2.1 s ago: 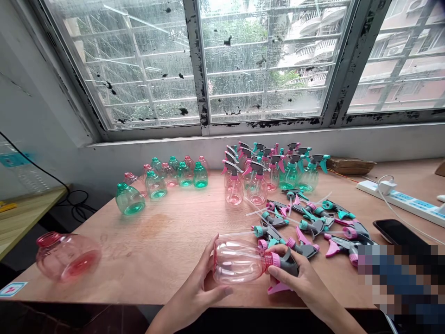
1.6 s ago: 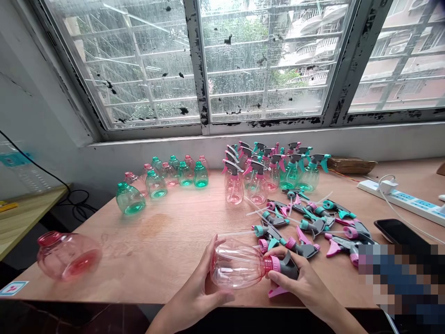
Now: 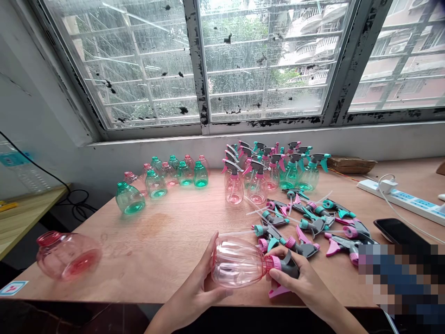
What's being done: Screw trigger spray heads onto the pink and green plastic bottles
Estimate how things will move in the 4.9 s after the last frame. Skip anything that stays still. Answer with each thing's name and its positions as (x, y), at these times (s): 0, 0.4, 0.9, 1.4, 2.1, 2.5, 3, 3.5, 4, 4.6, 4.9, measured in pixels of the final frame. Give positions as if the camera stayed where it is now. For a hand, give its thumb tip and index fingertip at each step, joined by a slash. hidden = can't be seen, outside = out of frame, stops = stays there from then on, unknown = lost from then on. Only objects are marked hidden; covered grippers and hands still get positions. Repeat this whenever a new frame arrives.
left hand: (230, 288)/(216, 234) (231, 288)/(216, 234) (231, 285)/(217, 233) (227, 277)/(218, 230) (226, 281)/(218, 232) (227, 289)/(218, 233) (229, 298)/(221, 234) (228, 298)/(219, 235) (228, 299)/(220, 235) (228, 298)/(219, 236) (226, 289)/(216, 233)

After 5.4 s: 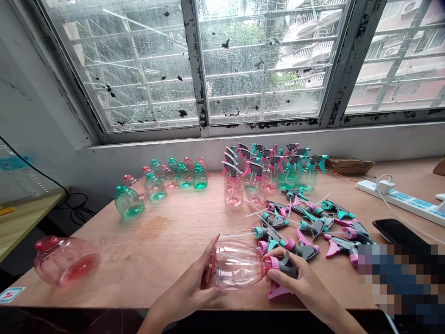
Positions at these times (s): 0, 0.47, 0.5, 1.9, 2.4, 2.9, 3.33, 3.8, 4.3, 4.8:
left hand: (224, 291)/(215, 236) (226, 298)/(218, 239) (226, 296)/(217, 238) (227, 296)/(217, 236) (228, 298)/(221, 237) (225, 290)/(217, 236) (226, 302)/(219, 237) stops

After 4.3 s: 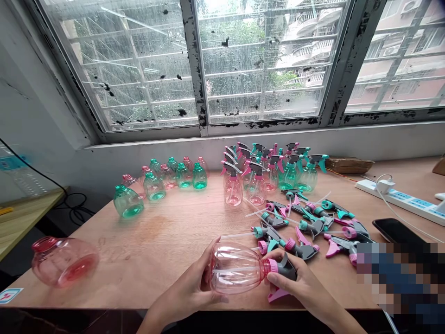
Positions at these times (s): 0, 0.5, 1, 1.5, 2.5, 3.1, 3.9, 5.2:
left hand: (227, 299)/(219, 239) (227, 299)/(220, 239) (228, 301)/(221, 238) (227, 299)/(221, 239) (223, 294)/(215, 235) (223, 300)/(215, 237) (225, 305)/(216, 237) (223, 291)/(216, 235)

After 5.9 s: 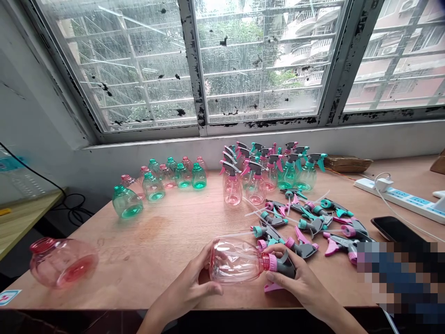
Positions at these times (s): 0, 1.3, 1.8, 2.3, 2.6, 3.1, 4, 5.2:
pink spray bottle with grey and pink trigger head: (245, 262) (247, 266) (249, 267) (247, 270) (246, 272) (247, 269) stops
left hand: (224, 287)/(218, 236) (225, 301)/(215, 237) (223, 300)/(216, 238) (220, 295)/(217, 237) (222, 299)/(217, 240) (222, 297)/(215, 240) (222, 288)/(215, 237) (224, 292)/(215, 237)
right hand: (267, 271)/(265, 257) (268, 270)/(268, 264) (269, 266)/(269, 261) (268, 272)/(267, 267) stops

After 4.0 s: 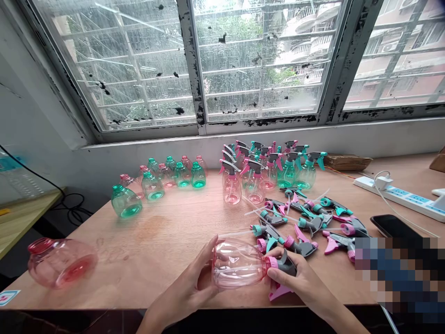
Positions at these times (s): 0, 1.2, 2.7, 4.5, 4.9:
pink spray bottle with grey and pink trigger head: (248, 264) (248, 265) (246, 265) hidden (277, 187)
left hand: (222, 287)/(215, 237) (223, 291)/(215, 236) (223, 299)/(215, 237) (219, 275)/(224, 245) (219, 275)/(222, 240)

